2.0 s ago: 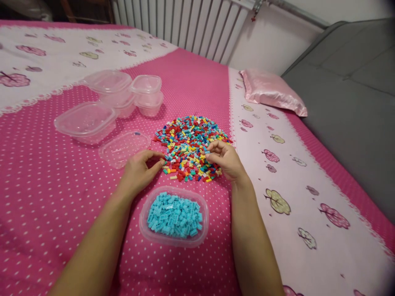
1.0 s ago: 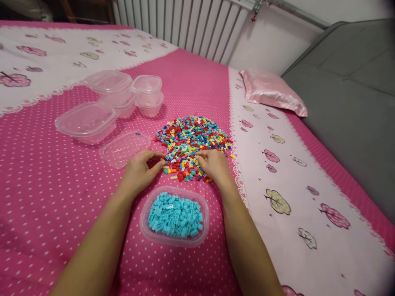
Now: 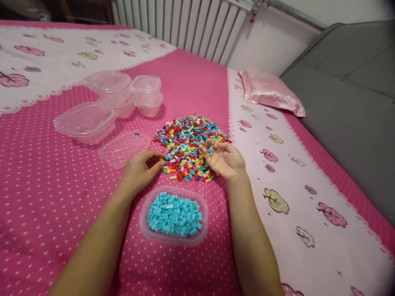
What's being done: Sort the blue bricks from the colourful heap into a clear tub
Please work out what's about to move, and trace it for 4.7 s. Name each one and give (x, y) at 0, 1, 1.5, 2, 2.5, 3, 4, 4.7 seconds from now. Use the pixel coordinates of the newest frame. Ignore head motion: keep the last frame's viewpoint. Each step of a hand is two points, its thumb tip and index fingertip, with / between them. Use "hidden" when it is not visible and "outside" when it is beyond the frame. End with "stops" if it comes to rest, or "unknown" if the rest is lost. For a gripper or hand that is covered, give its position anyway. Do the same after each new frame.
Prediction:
handful of light blue bricks: (210, 150) hidden hidden hidden (209, 151) (203, 154) (206, 153) (207, 153)
left hand: (166, 162)/(164, 159) (166, 162)/(165, 159) (166, 160)/(170, 152) (165, 161)/(163, 161) (165, 162)/(163, 161) (167, 155)/(161, 152) (169, 162)/(170, 161) (150, 154)/(150, 150)
right hand: (214, 142)/(211, 141) (192, 173)/(189, 171) (188, 163)/(190, 162) (203, 143)/(209, 145) (210, 141)/(212, 141) (208, 144)/(202, 140) (209, 143)/(206, 142) (210, 143)/(208, 142)

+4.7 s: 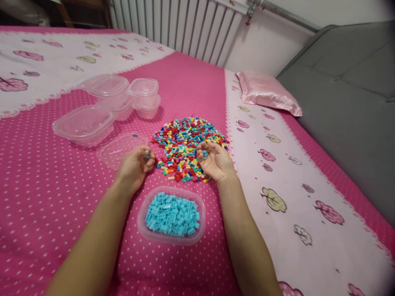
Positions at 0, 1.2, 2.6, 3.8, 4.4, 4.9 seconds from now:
left hand: (149, 155)/(148, 152) (163, 157)/(166, 153) (145, 148)/(145, 143) (146, 146)/(146, 144) stops
right hand: (207, 144)/(205, 143) (193, 153)/(189, 151) (218, 165)/(210, 166) (224, 158)/(217, 160) (221, 155)/(213, 152) (234, 166)/(224, 165)

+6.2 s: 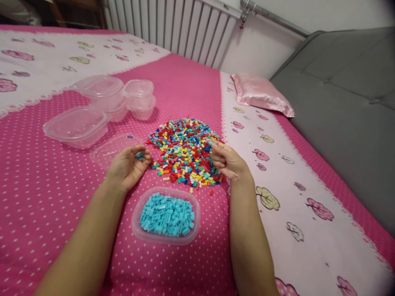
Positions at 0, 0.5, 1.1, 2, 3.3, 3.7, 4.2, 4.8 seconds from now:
left hand: (142, 149)/(141, 147) (139, 150)/(142, 148) (141, 149)/(142, 147) (143, 148)/(142, 147) (155, 152)/(157, 151) (158, 152)/(158, 147) (163, 158)/(164, 155) (163, 159)/(163, 155)
right hand: (211, 145)/(208, 143) (234, 142)/(232, 140) (207, 160)/(197, 158) (195, 166)/(193, 160) (178, 169)/(169, 165) (194, 166)/(189, 167) (191, 164)/(188, 165) (190, 162)/(188, 165)

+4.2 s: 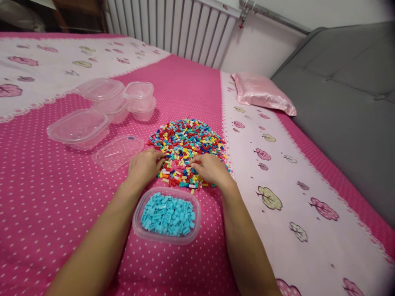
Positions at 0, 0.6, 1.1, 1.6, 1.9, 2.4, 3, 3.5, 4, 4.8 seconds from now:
handful of light blue bricks: hidden hidden (140, 152) (138, 151) hidden hidden hidden (138, 153) (137, 151) (156, 163)
left hand: (164, 159)/(165, 156) (164, 159)/(164, 156) (158, 146)/(156, 149) (143, 143)/(143, 141) (162, 156)/(153, 153) (160, 156)/(154, 152) (160, 159)/(156, 160) (144, 149)/(141, 150) (129, 145)/(139, 142) (144, 143)/(168, 150)
right hand: (192, 164)/(189, 165) (191, 162)/(189, 165) (191, 162)/(190, 164) (191, 163)/(189, 166) (191, 163)/(190, 166) (190, 164)/(189, 167) (191, 164)/(189, 167) (179, 160)/(174, 156) (173, 164)/(170, 163) (198, 142)/(192, 138)

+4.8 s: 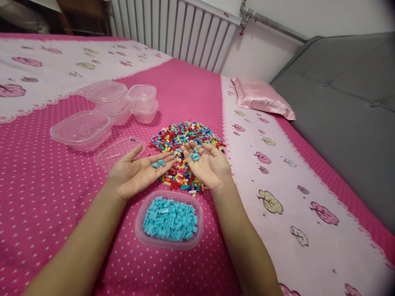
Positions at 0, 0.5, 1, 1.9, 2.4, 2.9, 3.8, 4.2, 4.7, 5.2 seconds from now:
handful of light blue bricks: (195, 155) (183, 157) hidden hidden hidden hidden hidden hidden hidden hidden
handful of light blue bricks: (159, 164) (173, 168) (154, 157) (131, 161) (132, 158) (142, 159) (137, 161) (172, 198) hidden hidden
left hand: (148, 144)/(170, 151) (166, 153)/(182, 151) (154, 150)/(159, 143) (122, 138)/(127, 155) (126, 145)/(131, 149) (135, 147)/(149, 140) (134, 144)/(146, 142) (200, 196)/(189, 210) (210, 206)/(217, 223) (160, 255)/(186, 199)
right hand: (201, 143)/(195, 139) (208, 135)/(180, 139) (216, 132)/(191, 127) (192, 173)/(186, 175) (175, 164)/(168, 161) (179, 164)/(176, 161) (188, 150)/(185, 143) (188, 152)/(184, 150) (188, 153)/(183, 153) (190, 158)/(187, 156)

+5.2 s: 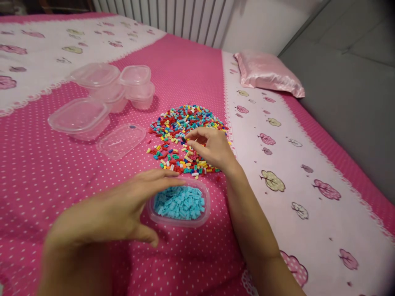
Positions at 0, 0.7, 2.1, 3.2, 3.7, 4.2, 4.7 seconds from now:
clear tub of blue bricks: (178, 203) (180, 191) (177, 193) stops
left hand: (164, 229)/(186, 180) (172, 212)/(186, 170) (169, 161)/(171, 148) (168, 160)/(172, 156) stops
right hand: (188, 141)/(185, 140) (189, 140)/(186, 141) (182, 158)/(170, 157) (197, 140)/(193, 135) (211, 130)/(213, 127) (200, 133)/(203, 135) (207, 160)/(208, 160)

